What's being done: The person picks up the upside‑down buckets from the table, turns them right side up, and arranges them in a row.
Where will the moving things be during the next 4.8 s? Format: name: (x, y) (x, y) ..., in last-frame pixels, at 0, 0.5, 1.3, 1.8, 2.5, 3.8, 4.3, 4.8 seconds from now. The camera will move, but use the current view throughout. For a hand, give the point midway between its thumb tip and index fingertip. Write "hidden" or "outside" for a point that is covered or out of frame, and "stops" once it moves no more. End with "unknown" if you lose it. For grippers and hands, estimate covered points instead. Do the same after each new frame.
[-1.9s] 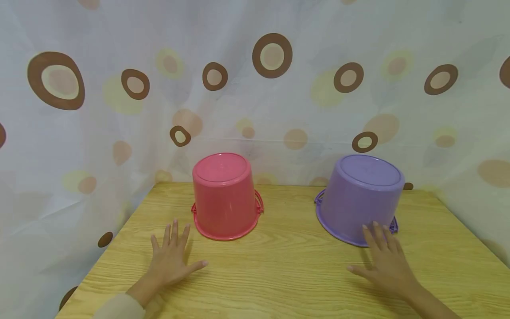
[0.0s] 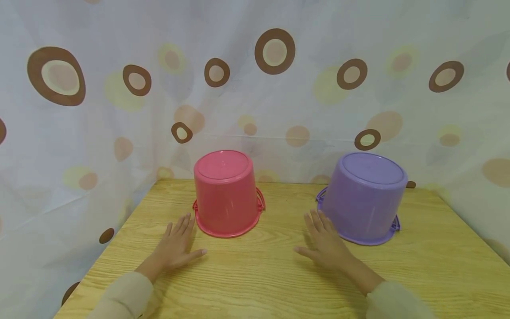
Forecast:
right hand: (304, 227) (288, 227) unknown

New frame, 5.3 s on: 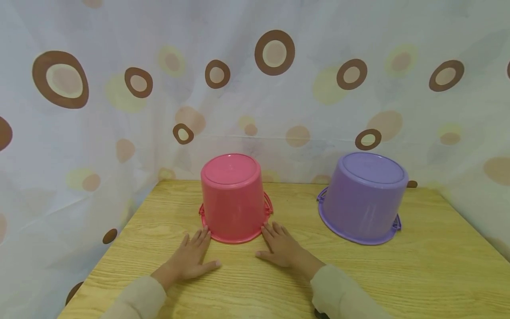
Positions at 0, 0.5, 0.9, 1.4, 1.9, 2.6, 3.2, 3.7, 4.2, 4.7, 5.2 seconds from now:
pink plastic bucket: (233, 198) (237, 200) (239, 201) (242, 202) (245, 204) (249, 206) (252, 207) (255, 209) stops

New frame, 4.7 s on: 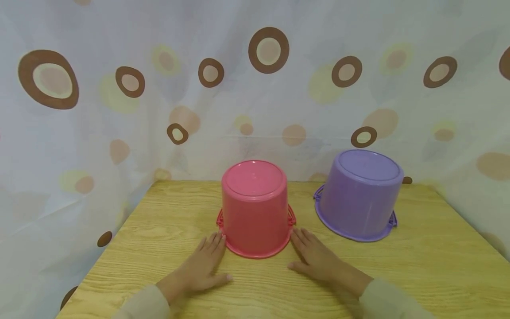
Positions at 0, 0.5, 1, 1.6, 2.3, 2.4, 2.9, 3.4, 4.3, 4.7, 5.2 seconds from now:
left hand: (236, 251) (233, 237) (235, 233) (236, 229) (235, 228) (236, 228) (237, 228) (237, 229) (238, 229) stops

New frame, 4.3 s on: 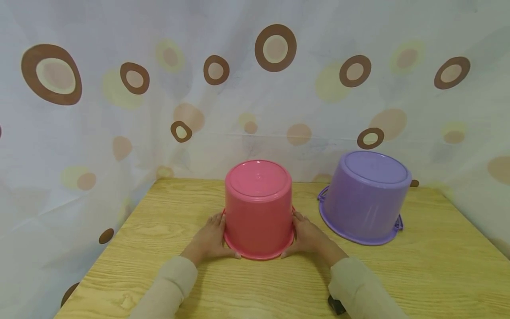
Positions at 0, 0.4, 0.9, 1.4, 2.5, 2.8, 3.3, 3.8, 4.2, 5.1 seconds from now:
pink plastic bucket: (259, 210) (258, 209) (259, 205) (258, 202) (258, 194) (259, 193) (259, 187) stops
left hand: (240, 229) (240, 228) (240, 225) (239, 223) (239, 216) (238, 215) (238, 210) (233, 210) (231, 207) (225, 197)
right hand: (287, 229) (287, 227) (288, 225) (288, 222) (294, 215) (295, 214) (300, 209) (301, 208) (300, 205) (302, 191)

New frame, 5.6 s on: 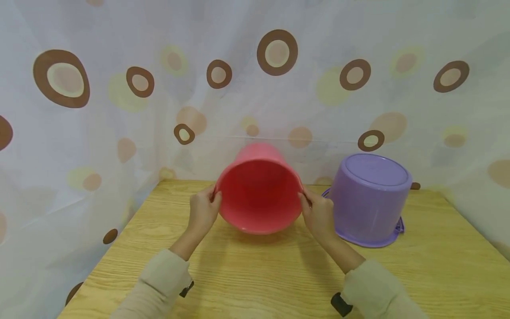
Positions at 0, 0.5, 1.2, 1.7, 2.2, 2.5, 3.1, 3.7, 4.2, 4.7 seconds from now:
pink plastic bucket: (259, 190) (259, 195) (256, 193) (254, 194) (248, 197) (246, 198) stops
left hand: (228, 189) (227, 188) (224, 178) (221, 174) (216, 174) (214, 173) (214, 172) (213, 173) (210, 181) (210, 171)
right hand: (304, 188) (302, 186) (301, 179) (298, 176) (294, 176) (291, 177) (289, 176) (288, 175) (291, 176) (296, 184)

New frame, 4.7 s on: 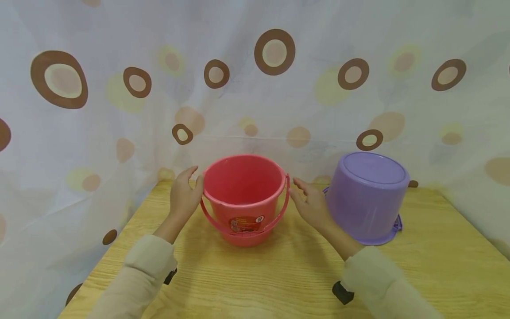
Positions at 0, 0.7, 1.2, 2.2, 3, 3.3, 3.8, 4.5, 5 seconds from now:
left hand: (209, 170) (231, 182) (250, 189) (293, 215) (310, 233) (312, 233) (315, 231) (321, 230) (332, 235)
right hand: (295, 182) (305, 199) (320, 211) (361, 227) (384, 233) (389, 235) (392, 237) (390, 239) (384, 241)

